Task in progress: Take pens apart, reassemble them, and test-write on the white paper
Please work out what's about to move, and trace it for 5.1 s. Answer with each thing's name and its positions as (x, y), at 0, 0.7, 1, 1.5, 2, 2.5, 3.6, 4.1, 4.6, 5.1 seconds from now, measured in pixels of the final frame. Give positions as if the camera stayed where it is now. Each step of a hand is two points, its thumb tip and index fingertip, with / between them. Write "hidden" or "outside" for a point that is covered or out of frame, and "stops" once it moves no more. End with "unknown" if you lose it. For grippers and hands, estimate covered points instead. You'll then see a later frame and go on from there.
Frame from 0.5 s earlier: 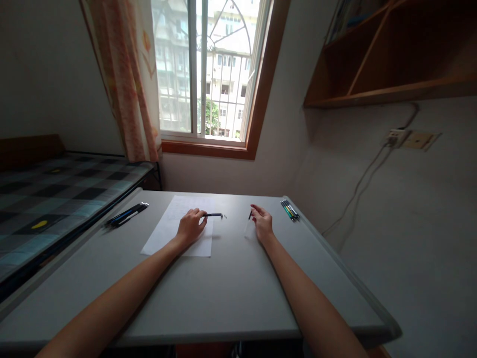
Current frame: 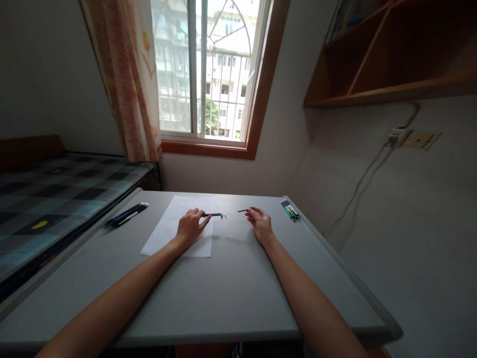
dark pen barrel: (210, 215) (211, 215) (210, 215) (213, 214) (214, 218) (213, 217) (210, 215) (209, 216) (204, 214) (200, 214)
thin ink refill: (244, 210) (243, 210) (242, 210) (236, 213) (227, 223) (229, 220) hidden hidden hidden hidden
left hand: (210, 217)/(205, 218) (210, 217)/(206, 219) (210, 217)/(206, 219) (208, 217)/(209, 215) (206, 221)/(215, 216) (204, 220)/(214, 216) (211, 223)/(220, 219) (211, 223)/(220, 220) (207, 219)/(214, 217) (205, 218)/(213, 215)
right hand: (249, 210)/(251, 209) (248, 210)/(249, 209) (248, 210)/(248, 209) (242, 214)/(241, 215) (230, 224)/(228, 224) (231, 221)/(231, 223) (228, 227)/(227, 229) (227, 227)/(226, 230) (222, 221)/(221, 224) (220, 219)/(218, 222)

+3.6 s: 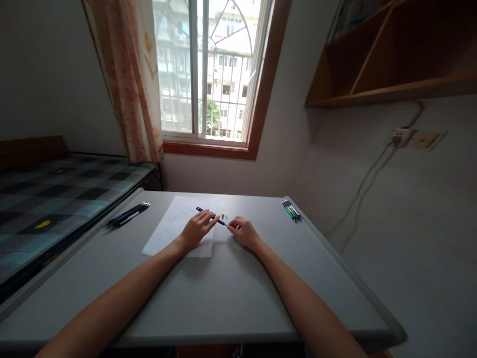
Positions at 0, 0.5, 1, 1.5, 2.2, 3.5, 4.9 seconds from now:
dark pen barrel: (211, 216) (210, 216) (205, 214) (201, 214) (202, 211) (201, 213) (200, 215)
tiny pen spring: (227, 217) (227, 217) (223, 217) (219, 218) (216, 221) (218, 221) hidden
right hand: (229, 227)/(229, 230) (228, 227)/(227, 230) (224, 221)/(222, 224) (221, 220)/(219, 222) (219, 223)/(218, 225) (220, 222)/(221, 223) (227, 222)/(225, 220)

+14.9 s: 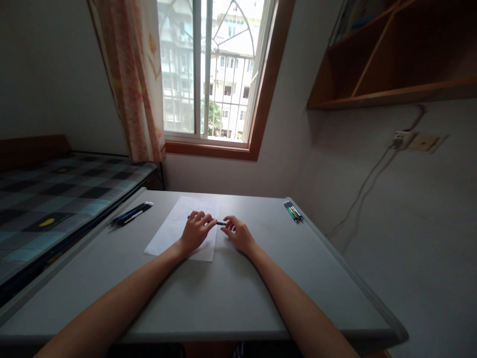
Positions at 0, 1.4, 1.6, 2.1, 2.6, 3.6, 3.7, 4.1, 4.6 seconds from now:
dark pen barrel: (208, 221) (210, 221) (210, 222) (214, 219) (217, 214) (214, 215) (216, 217) (233, 221) (238, 220)
left hand: (212, 224)/(218, 222) (213, 224)/(218, 219) (211, 223)/(216, 221) (211, 220)/(209, 215) (205, 211)/(206, 210) (213, 219)/(214, 216) (216, 222)/(218, 219) (219, 230)/(222, 221) (214, 231)/(207, 237)
right hand: (223, 228)/(223, 223) (227, 225)/(228, 225) (226, 226)/(227, 226) (231, 222)/(230, 221) (233, 220)/(233, 220) (225, 226)/(222, 213) (224, 227)/(220, 214) (226, 225)/(222, 222) (222, 231)/(226, 230)

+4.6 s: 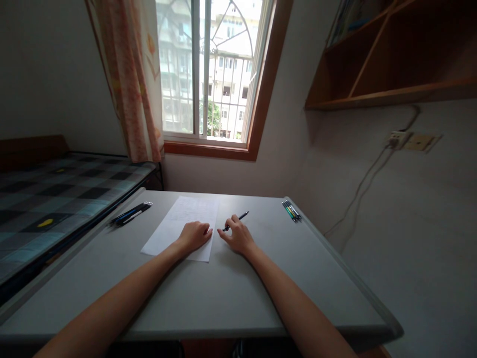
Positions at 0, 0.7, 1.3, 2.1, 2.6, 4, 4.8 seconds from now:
right hand: (220, 230)/(225, 229) (223, 228)/(221, 217) (222, 230)/(220, 220) (222, 230)/(220, 218) (222, 229)/(220, 218) (223, 228)/(222, 215) (222, 230)/(222, 213)

